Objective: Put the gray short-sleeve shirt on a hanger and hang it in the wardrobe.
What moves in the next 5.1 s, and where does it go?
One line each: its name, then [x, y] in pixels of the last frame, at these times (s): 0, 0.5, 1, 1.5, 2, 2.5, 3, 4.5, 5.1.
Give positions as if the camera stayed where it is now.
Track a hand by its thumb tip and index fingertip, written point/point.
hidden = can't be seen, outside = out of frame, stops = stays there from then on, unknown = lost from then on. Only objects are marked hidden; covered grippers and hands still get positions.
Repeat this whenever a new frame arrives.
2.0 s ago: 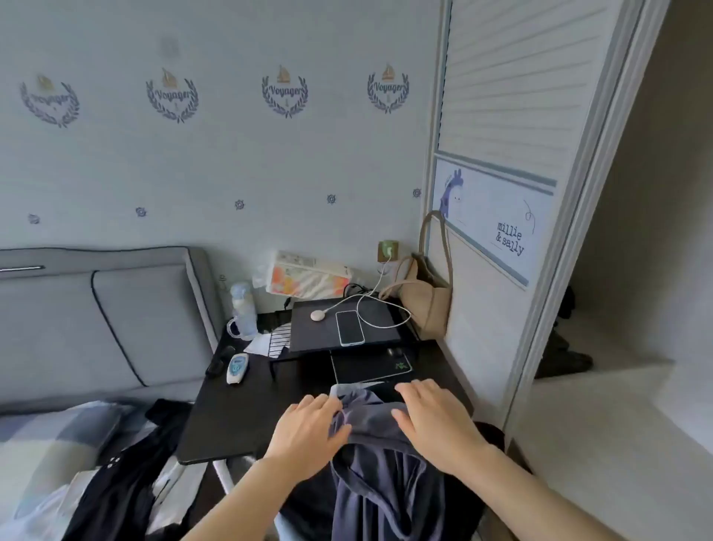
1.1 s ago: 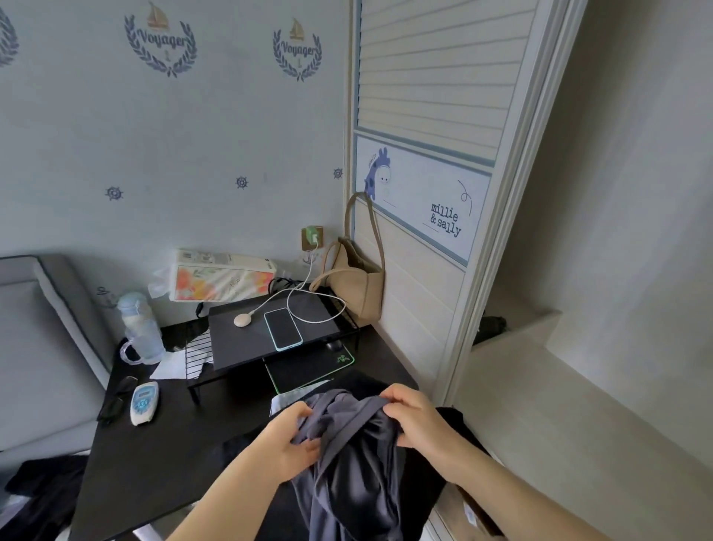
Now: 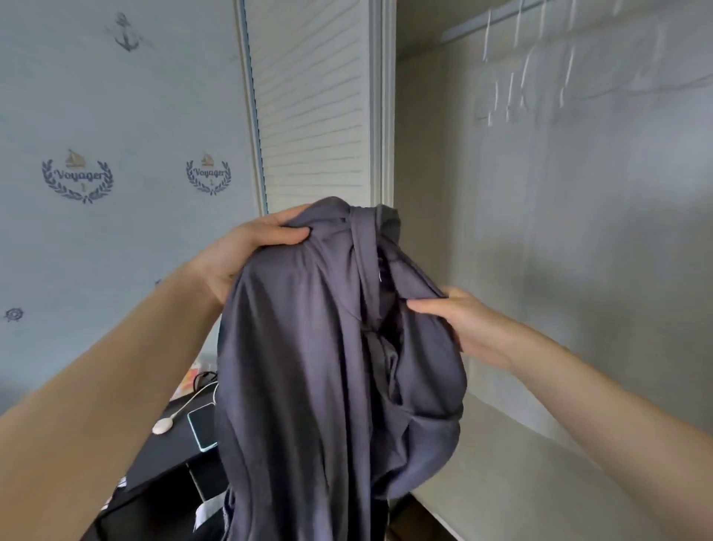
gray short-sleeve shirt: [334, 368] [517, 375] [594, 389] [509, 335] [499, 292] [560, 262] [553, 245] [561, 251] [541, 307]
left hand: [310, 241]/[339, 216] [497, 273]/[482, 253] [463, 295]/[448, 299] [474, 249]/[487, 260] [515, 207]/[524, 211] [537, 209]/[580, 194] [558, 174]/[567, 182] [569, 172]/[582, 173] [554, 197]/[562, 198]
right hand: [404, 308]/[398, 305] [534, 220]/[532, 222] [616, 243]/[597, 228] [585, 272]/[587, 268] [580, 264]/[591, 249] outside outside outside outside

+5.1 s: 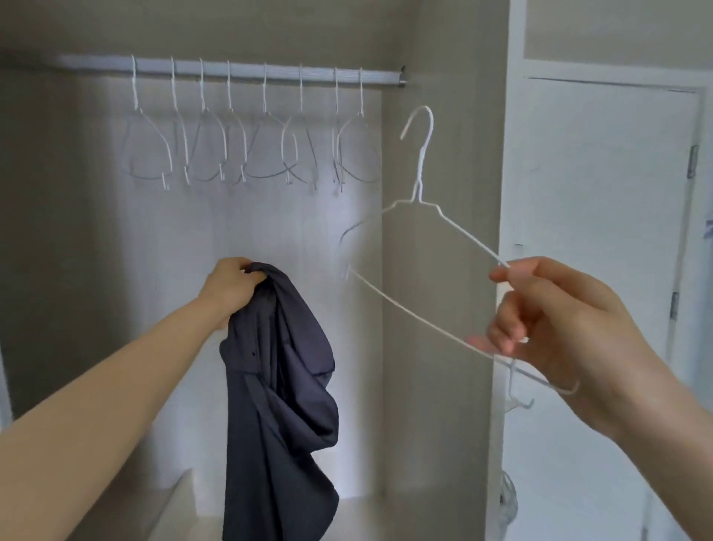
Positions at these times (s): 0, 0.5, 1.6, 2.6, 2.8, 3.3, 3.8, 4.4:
gray short-sleeve shirt: [278, 402] [298, 442] outside outside outside [227, 536] [198, 537] [247, 491]
white wire hanger: [429, 268] [370, 357] [219, 379] [89, 464] [87, 472] [205, 411] [208, 384] [258, 364]
left hand: [260, 276]/[267, 276] [282, 309]/[286, 313] [186, 340]/[188, 354] [62, 423]/[43, 434] [80, 456]/[73, 461] [112, 453]/[114, 460] [116, 414]/[113, 424] [123, 409]/[134, 398]
right hand: [506, 279]/[496, 290] [480, 356]/[461, 364] [296, 474]/[291, 466] [262, 529]/[274, 509] [292, 465]/[288, 457] [308, 403]/[295, 398] [322, 378]/[337, 394] [335, 377]/[320, 385]

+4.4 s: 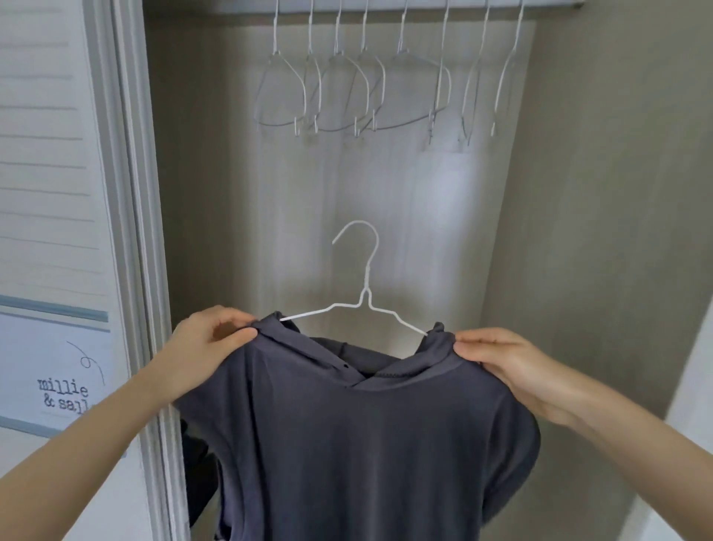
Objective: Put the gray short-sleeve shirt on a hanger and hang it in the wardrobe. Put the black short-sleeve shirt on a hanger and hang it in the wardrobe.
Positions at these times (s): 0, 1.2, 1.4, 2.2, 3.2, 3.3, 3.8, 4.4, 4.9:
gray short-sleeve shirt: [362, 441] [509, 244] [512, 212] [497, 215] [546, 314] [546, 314] hidden hidden hidden
white wire hanger: [365, 318] [574, 42] [574, 9] [543, 53] hidden hidden hidden hidden hidden
left hand: [253, 334]/[262, 325] [488, 267]/[487, 274] [503, 244]/[504, 250] [494, 240]/[484, 254] [272, 504]/[288, 482] outside unknown
right hand: [452, 349]/[438, 354] [610, 59]/[588, 60] [593, 24]/[595, 22] [573, 54]/[576, 56] [333, 442]/[326, 403] [289, 525]/[280, 482] outside unknown

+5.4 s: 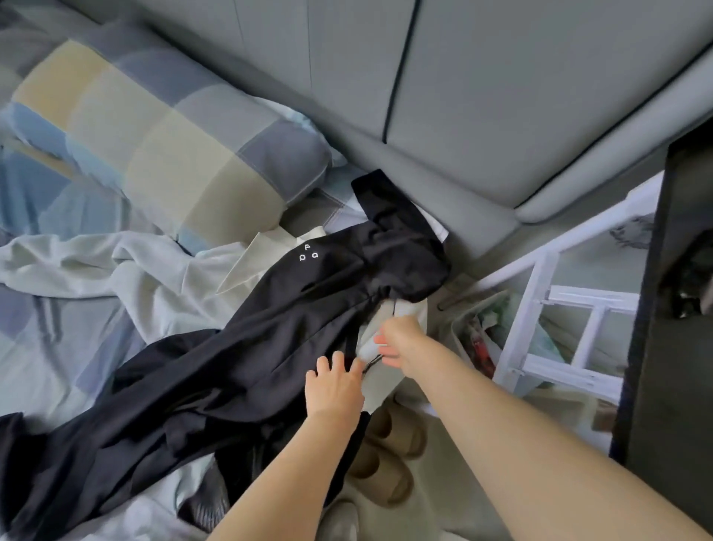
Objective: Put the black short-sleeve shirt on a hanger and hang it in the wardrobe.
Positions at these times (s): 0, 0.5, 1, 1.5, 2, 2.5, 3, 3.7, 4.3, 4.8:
black short-sleeve shirt: [251, 363] [233, 384] [191, 432] hidden hidden hidden hidden hidden hidden hidden
left hand: [353, 389]/[353, 355] [268, 425]/[264, 416] outside unknown
right hand: [388, 331]/[382, 332] [348, 310]/[358, 303] [350, 249]/[414, 200] unknown

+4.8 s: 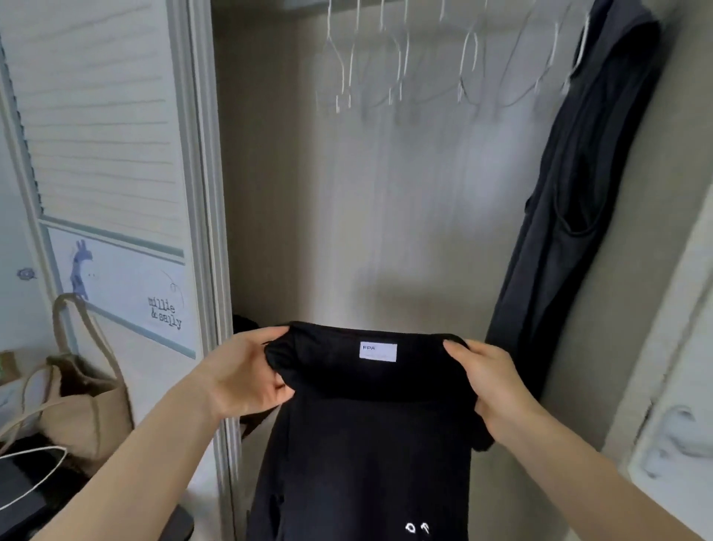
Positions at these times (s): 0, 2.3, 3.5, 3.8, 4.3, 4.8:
black short-sleeve shirt: [373, 446] [330, 283] [331, 402] [349, 386] [330, 389] [311, 391]
white wire hanger: [563, 50] [540, 59] [431, 299] [429, 279] [406, 228] [380, 214]
left hand: [298, 337]/[305, 342] [365, 180]/[359, 187] [365, 248]/[352, 263] [393, 196]/[399, 209] [363, 162]/[361, 181] [348, 154]/[360, 168]
right hand: [441, 343]/[429, 345] [556, 34]/[555, 40] [515, 315]/[476, 297] [479, 305]/[447, 280] [525, 280]/[447, 274] [360, 392]/[365, 333]

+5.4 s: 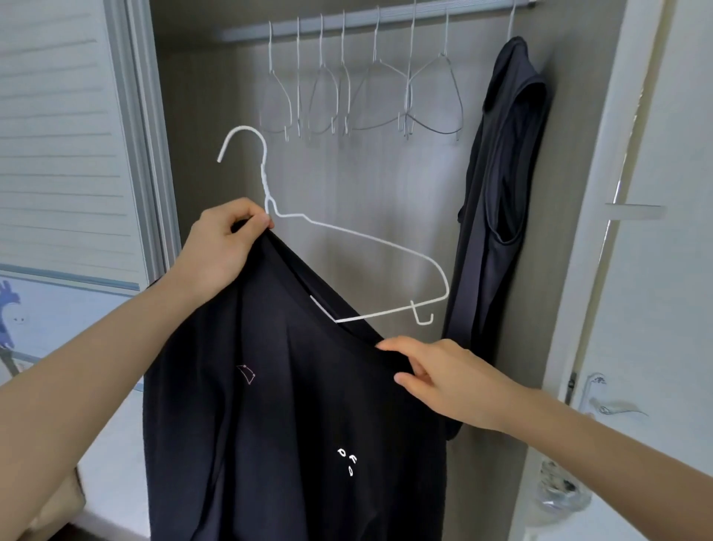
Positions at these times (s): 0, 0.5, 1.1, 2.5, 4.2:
black short-sleeve shirt: [295, 413] [311, 415] [352, 418] [353, 375] [427, 242]
white wire hanger: [306, 262] [298, 274] [362, 277] [372, 256] [466, 13]
left hand: [264, 213]/[272, 229] [271, 245]/[275, 252] [287, 276]/[274, 302] [304, 252]/[316, 245] [444, 203]/[428, 141]
right hand: [395, 372]/[375, 342] [426, 341]/[428, 336] [429, 323]/[432, 321] [406, 253]/[425, 281] [472, 27]/[466, 34]

